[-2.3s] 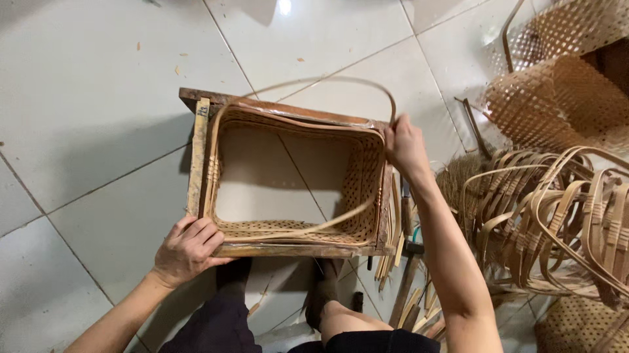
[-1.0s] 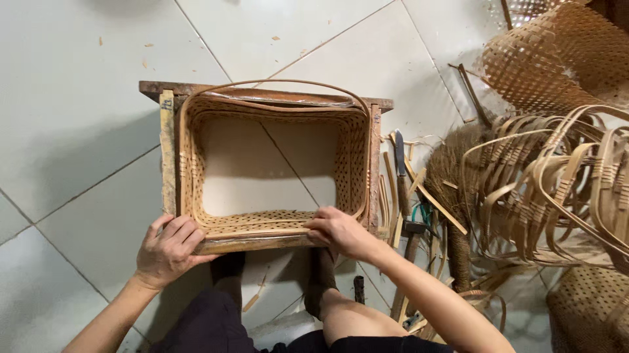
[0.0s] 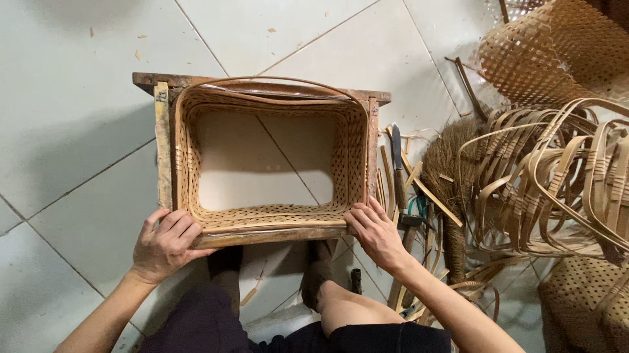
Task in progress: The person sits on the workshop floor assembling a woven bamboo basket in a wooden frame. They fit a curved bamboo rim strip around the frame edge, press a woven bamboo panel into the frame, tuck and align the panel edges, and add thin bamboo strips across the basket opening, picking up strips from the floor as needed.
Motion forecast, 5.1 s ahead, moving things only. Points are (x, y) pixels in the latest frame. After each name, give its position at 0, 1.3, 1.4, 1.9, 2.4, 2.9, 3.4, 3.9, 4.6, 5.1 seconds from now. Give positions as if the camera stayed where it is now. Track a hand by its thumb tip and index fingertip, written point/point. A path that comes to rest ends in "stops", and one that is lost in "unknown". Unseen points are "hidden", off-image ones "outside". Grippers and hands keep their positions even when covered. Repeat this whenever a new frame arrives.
wooden frame with woven bamboo basket: (267, 162) (269, 161) (269, 162) (269, 170) (266, 171) (266, 172) (268, 169) (266, 170) (269, 171) (261, 174)
curved bamboo rim hoop: (270, 155) (274, 153) (274, 152) (274, 161) (271, 160) (269, 163) (270, 169) (270, 175) (272, 171) (265, 176)
left hand: (214, 250)/(195, 229) (220, 245)/(199, 223) (222, 247)/(201, 226) (222, 254)/(205, 231) (223, 257)/(207, 229) (221, 256)/(205, 231) (213, 239)/(198, 219) (188, 134)/(161, 132) (189, 130)/(161, 125) (278, 132)/(294, 108)
right hand: (355, 230)/(346, 213) (354, 229)/(347, 214) (355, 231)/(349, 216) (355, 236)/(350, 221) (349, 231)/(360, 227) (346, 155)/(322, 131) (283, 117)/(279, 111) (285, 141)/(283, 137) (279, 136)/(276, 129) (326, 147)/(325, 131)

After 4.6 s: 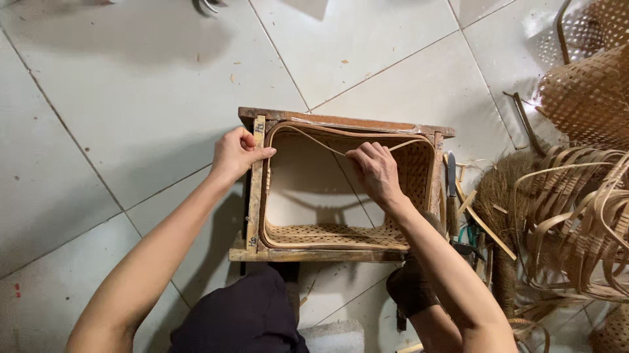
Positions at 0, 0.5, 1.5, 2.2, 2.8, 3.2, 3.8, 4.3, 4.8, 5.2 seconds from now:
left hand: (276, 149)/(253, 144) (356, 157)/(375, 137) (369, 157)/(365, 162) (370, 161)/(365, 158) (376, 157)/(366, 110) (373, 159)/(358, 120) (369, 159)/(356, 125) (369, 156)/(356, 127) (267, 146)/(251, 139) (273, 143)/(249, 138)
right hand: (353, 159)/(350, 154) (398, 174)/(400, 159) (426, 201)/(432, 193) (460, 260)/(452, 238) (336, 254)/(343, 246) (324, 249)/(331, 243) (324, 241)/(330, 231) (322, 249)/(327, 241) (349, 147)/(348, 139) (348, 148)/(347, 139)

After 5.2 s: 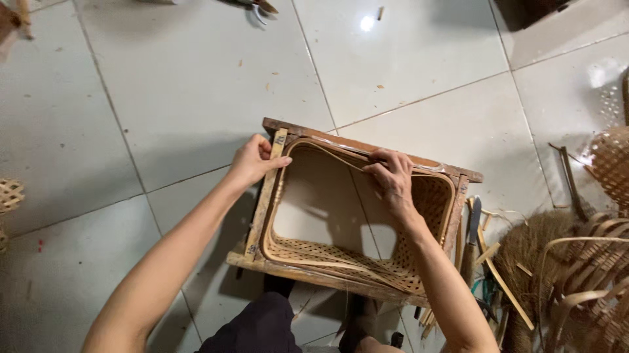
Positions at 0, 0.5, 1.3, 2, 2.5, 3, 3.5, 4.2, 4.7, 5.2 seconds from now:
wooden frame with woven bamboo basket: (356, 216) (356, 213) (356, 213) (336, 222) (335, 221) (351, 215) (352, 215) (349, 222) stops
curved bamboo rim hoop: (358, 216) (359, 214) (358, 215) (339, 225) (339, 224) (354, 217) (354, 217) (348, 224) stops
left hand: (292, 159)/(270, 150) (292, 188)/(294, 190) (277, 204)/(278, 198) (359, 287)/(359, 278) (347, 311)/(359, 273) (344, 300)/(354, 276) (347, 295)/(343, 274) (395, 188)/(383, 156) stops
right hand: (367, 177)/(367, 169) (351, 225)/(349, 213) (336, 265)/(335, 261) (418, 301)/(419, 298) (415, 297)/(419, 290) (269, 200)/(279, 202) (266, 197)/(277, 203) (257, 198)/(271, 201) (262, 204)/(268, 195) (271, 212)/(270, 192)

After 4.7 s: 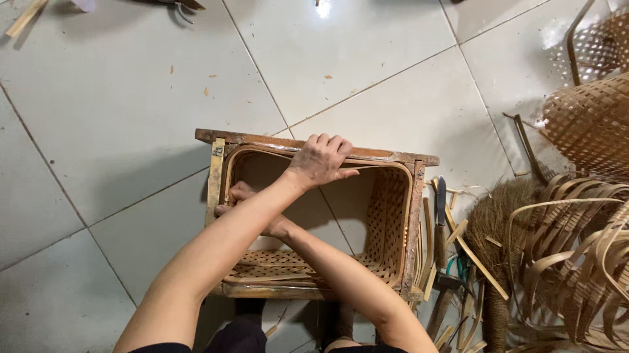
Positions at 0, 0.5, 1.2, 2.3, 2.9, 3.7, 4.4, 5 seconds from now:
wooden frame with woven bamboo basket: (313, 218) (312, 218) (289, 220) (313, 218) (281, 222) (275, 158) (294, 224) (286, 245)
curved bamboo rim hoop: (314, 220) (315, 220) (299, 225) (315, 221) (288, 226) stops
bent bamboo strip: hidden hidden (428, 274) (428, 274) (428, 274) (426, 266) (467, 264) (417, 285)
left hand: (358, 174)/(340, 147) (357, 176)/(341, 147) (307, 310)/(322, 271) (321, 301)/(325, 282) (302, 302)/(315, 283) (327, 278)/(330, 249) (346, 299)/(341, 292) (402, 303)/(403, 266)
right hand: (213, 217)/(221, 206) (226, 224)/(223, 203) (428, 286)/(423, 280) (214, 214)/(214, 213) (253, 252)/(253, 234) (405, 302)/(415, 300) (528, 318)/(527, 320) (426, 192)/(408, 179)

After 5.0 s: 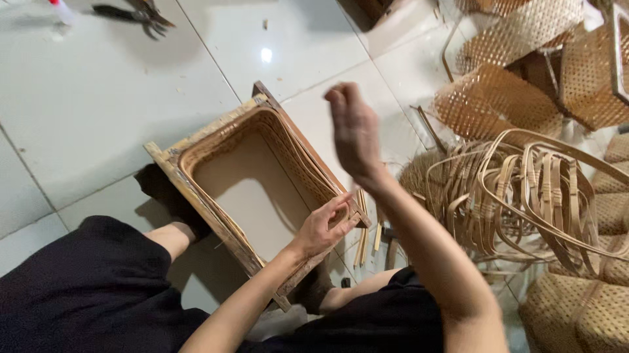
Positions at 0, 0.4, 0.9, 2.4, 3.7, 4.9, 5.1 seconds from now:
bent bamboo strip: (351, 181) (320, 155) (308, 154) (321, 151) (284, 164) stops
left hand: (349, 223)/(347, 199) (338, 212)/(338, 209) (333, 210)/(333, 210) (335, 214)/(336, 210) (310, 185)/(309, 187) (316, 185)/(310, 192) (318, 217)/(308, 221)
right hand: (340, 95)/(333, 99) (300, 104)/(306, 111) (282, 106)/(291, 111) (303, 95)/(309, 101) (254, 114)/(257, 115) (323, 142)/(318, 127) (384, 174)/(384, 168)

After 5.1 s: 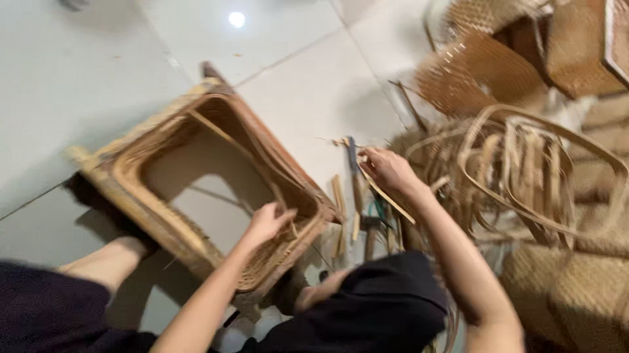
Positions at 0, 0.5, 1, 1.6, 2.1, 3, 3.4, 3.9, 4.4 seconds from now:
wooden frame with woven bamboo basket: (211, 188) (208, 189) (218, 197) (213, 192) (213, 192) (213, 192) (220, 190) (236, 125) (232, 122)
bent bamboo strip: (388, 199) (374, 197) (335, 192) (244, 181) (239, 179) (237, 170) (246, 130) stops
left hand: (295, 212)/(285, 216) (264, 272)/(264, 257) (291, 245)/(286, 214) (278, 235)/(282, 230) (269, 217)/(269, 216) (253, 189)/(251, 186) (149, 268)/(154, 225) (101, 210)/(96, 184) (216, 204)/(229, 175)
right hand: (362, 164)/(362, 156) (395, 224)/(398, 222) (359, 157)/(350, 139) (208, 137)/(216, 136) (188, 126)/(188, 121) (256, 201)/(259, 193) (232, 277)/(236, 251) (294, 193)/(290, 174) (359, 217)/(361, 209)

